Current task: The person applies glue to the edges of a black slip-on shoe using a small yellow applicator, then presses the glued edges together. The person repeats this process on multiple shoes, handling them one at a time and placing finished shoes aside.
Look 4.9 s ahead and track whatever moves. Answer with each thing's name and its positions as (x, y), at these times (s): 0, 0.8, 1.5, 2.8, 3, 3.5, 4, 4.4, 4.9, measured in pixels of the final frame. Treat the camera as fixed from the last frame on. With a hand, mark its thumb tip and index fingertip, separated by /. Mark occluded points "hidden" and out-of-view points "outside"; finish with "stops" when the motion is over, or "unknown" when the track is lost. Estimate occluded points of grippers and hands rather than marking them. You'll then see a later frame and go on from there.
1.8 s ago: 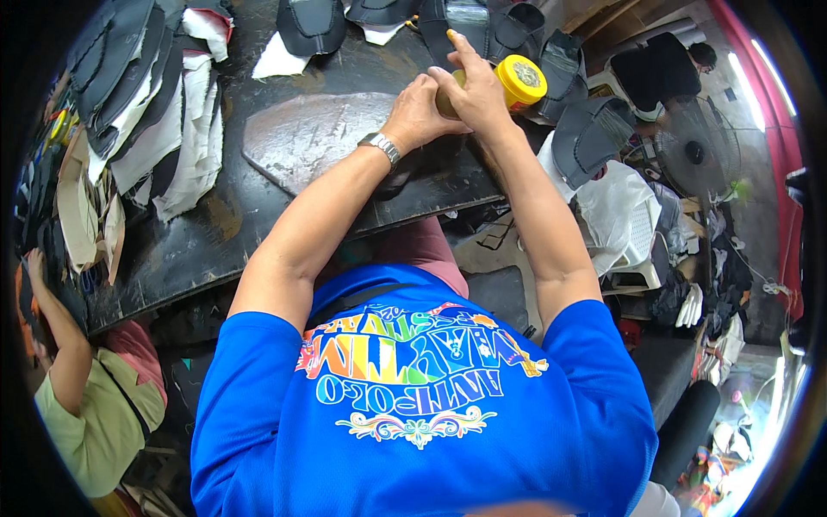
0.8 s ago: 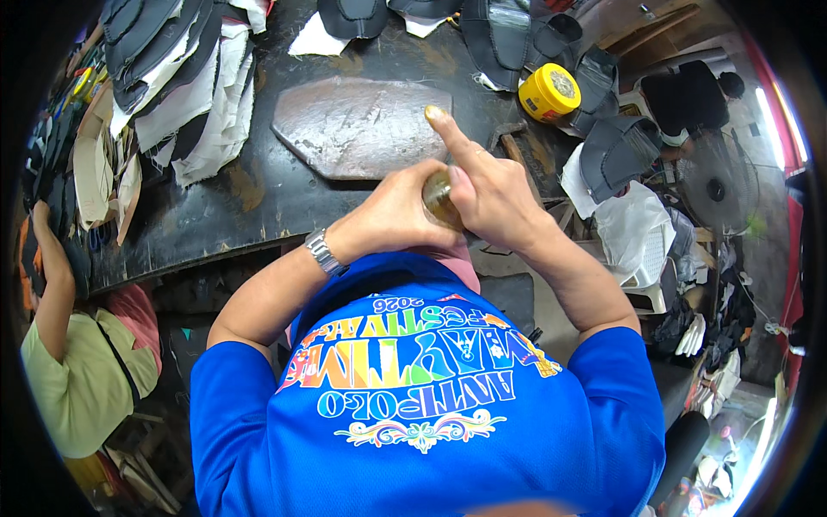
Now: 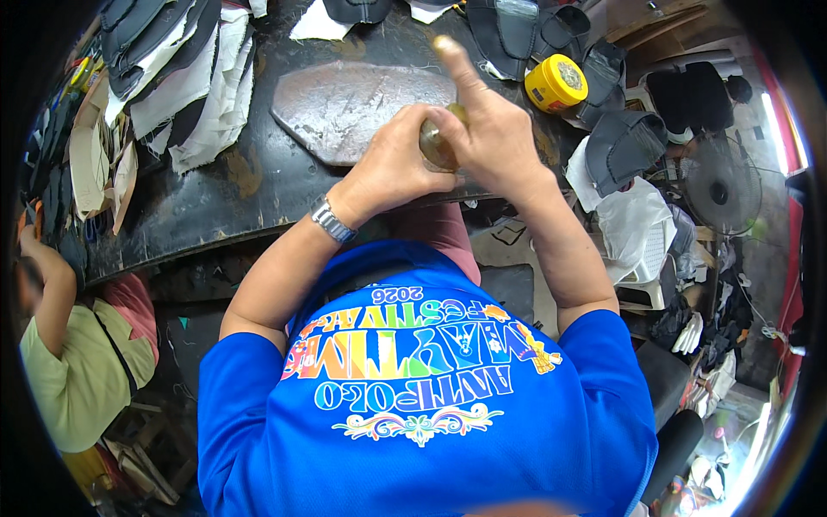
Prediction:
small glue jar with gold lid: (442, 140) (412, 121) (415, 124) outside outside outside stops
left hand: (459, 185)/(443, 123) (437, 159)/(412, 103) (434, 160)/(411, 100) (341, 154)/(306, 104) (342, 155)/(312, 107) (332, 154)/(305, 107) (349, 189)/(335, 131) (346, 190)/(345, 150) (357, 193)/(351, 148)
right hand: (444, 111)/(446, 52) (431, 137)/(423, 108) (461, 140)/(447, 116) outside outside (318, 28)/outside (618, 155)/(665, 166) (614, 175)/(635, 202) (644, 183)/(661, 198)

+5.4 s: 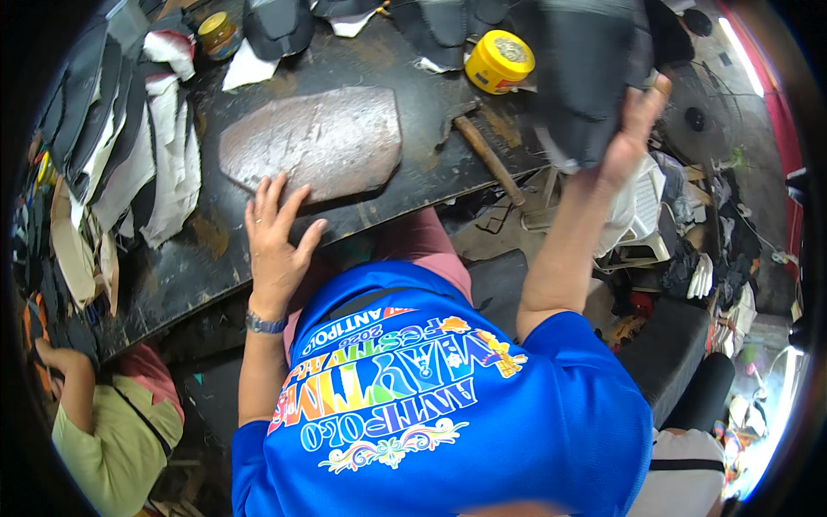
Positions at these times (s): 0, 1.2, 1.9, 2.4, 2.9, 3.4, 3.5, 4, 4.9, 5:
black slip-on shoe upper with fringed tongue: (588, 71) (323, 160) (322, 158) (322, 157) (315, 172) (329, 198) (328, 199) (317, 197) (326, 205) (326, 206)
left hand: (317, 223)/(303, 189) (271, 211)/(253, 177) (284, 193)/(280, 163) (273, 160)/(266, 132) (234, 128)/(240, 106) (299, 139)/(303, 149) (304, 148)/(303, 158) (297, 172)/(309, 191) (316, 203)/(315, 182) (317, 204)/(314, 186)
right hand: (626, 90)/(661, 79) (407, 156)/(420, 82) (328, 69)/(336, 11) (329, 65)/(333, 8) (334, 123)/(334, 53) (367, 175)/(344, 126) (374, 175)/(347, 122) (349, 188)/(354, 126) (367, 182)/(378, 105) (366, 181)/(375, 102)

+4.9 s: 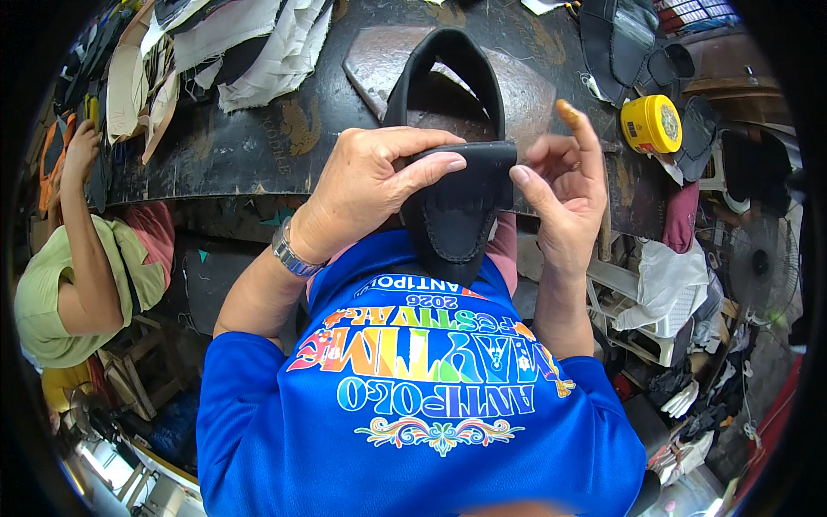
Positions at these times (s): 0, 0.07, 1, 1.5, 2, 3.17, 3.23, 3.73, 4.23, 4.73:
left hand: (453, 161)/(459, 138) (454, 163)/(455, 141) (453, 162)/(459, 138) (451, 162)/(457, 137) (448, 163)/(454, 142) (437, 143)/(455, 135) (436, 142)/(455, 135) (440, 145)/(459, 131) (451, 150)/(451, 143) (438, 158)/(454, 132)
right hand: (512, 171)/(560, 105) (515, 170)/(562, 102) (496, 156)/(525, 90) (484, 154)/(512, 84) (474, 158)/(490, 86) (476, 141)/(503, 73) (476, 141)/(504, 73) (471, 140)/(523, 67) (481, 148)/(522, 74) (497, 157)/(544, 77)

